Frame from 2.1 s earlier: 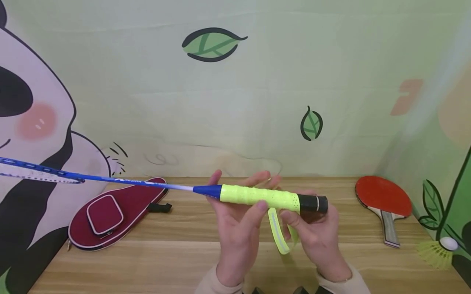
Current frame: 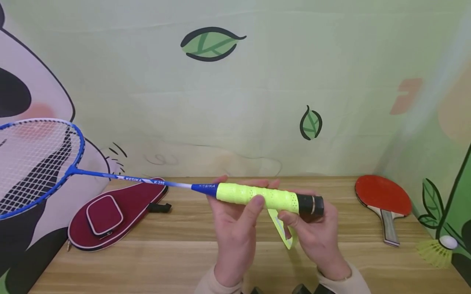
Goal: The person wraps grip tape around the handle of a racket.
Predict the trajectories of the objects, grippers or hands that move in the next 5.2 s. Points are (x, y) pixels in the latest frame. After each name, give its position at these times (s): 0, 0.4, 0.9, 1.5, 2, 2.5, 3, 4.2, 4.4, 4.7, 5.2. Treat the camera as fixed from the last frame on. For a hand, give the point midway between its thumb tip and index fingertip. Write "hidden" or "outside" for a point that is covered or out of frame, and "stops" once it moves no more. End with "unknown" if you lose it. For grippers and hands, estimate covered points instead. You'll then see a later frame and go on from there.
blue badminton racket: (153, 181) (154, 181) (152, 178) (150, 178) (147, 179) (147, 182) (146, 183) (157, 181) (156, 179) (164, 183) (153, 205)
neon yellow grip tape: (266, 198) (267, 199) (266, 200) (264, 201) (265, 198) (266, 200) (266, 201) (282, 194) (281, 194) (282, 193) (276, 194)
left hand: (242, 183) (244, 183) (241, 183) (238, 182) (238, 182) (242, 184) (242, 184) (270, 182) unknown
right hand: (275, 200) (277, 203) (274, 205) (272, 202) (273, 203) (276, 205) (275, 206) (293, 198) stops

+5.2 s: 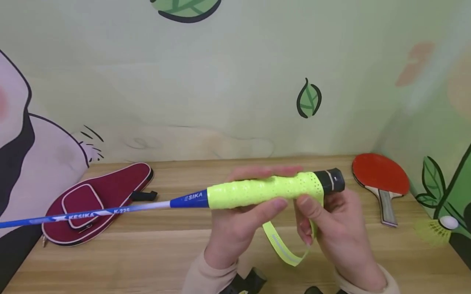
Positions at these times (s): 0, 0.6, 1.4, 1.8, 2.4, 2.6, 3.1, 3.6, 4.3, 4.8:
blue badminton racket: (118, 211) (111, 224) (115, 217) (113, 198) (114, 204) (114, 203) (119, 189) (120, 182) (112, 179) (114, 179)
neon yellow grip tape: (272, 189) (268, 189) (268, 179) stops
left hand: (273, 184) (269, 185) (262, 177) (260, 175) (258, 174) (259, 173) (262, 169) (261, 173) (253, 172) (258, 173)
right hand: (290, 193) (289, 195) (288, 197) (285, 206) (281, 183) (284, 176) (287, 179) (289, 180) (284, 183) (286, 184)

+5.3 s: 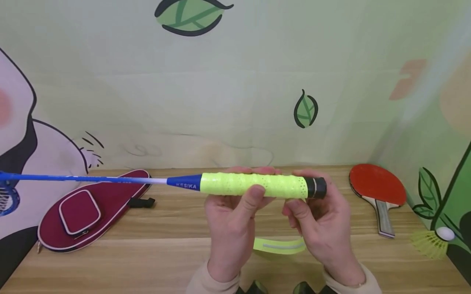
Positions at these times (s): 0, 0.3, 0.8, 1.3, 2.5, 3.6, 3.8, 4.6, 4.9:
blue badminton racket: (116, 180) (115, 178) (120, 168) (126, 165) (127, 160) (131, 167) (132, 166) (126, 172) (131, 168)

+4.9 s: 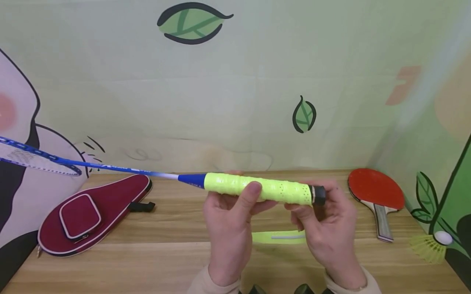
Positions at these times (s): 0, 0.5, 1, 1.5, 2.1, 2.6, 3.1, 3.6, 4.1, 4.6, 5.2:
blue badminton racket: (133, 171) (137, 171) (132, 174) (130, 181) (137, 177) (138, 175) (138, 178) (141, 179) (144, 182) (143, 179) (144, 175)
neon yellow grip tape: (266, 189) (268, 186) (266, 187) (267, 188) (269, 187) (268, 187) (270, 188) (272, 191) (275, 187) (269, 187) (270, 188)
right hand: (287, 190) (289, 191) (288, 193) (289, 187) (290, 192) (290, 194) (293, 192) (296, 193) stops

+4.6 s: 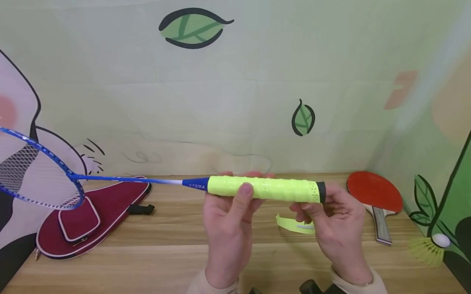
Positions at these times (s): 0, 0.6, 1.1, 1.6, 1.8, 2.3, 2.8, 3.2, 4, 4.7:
blue badminton racket: (144, 180) (145, 177) (141, 183) (146, 182) (149, 177) (138, 179) (137, 179) (144, 178) (147, 190) (145, 190)

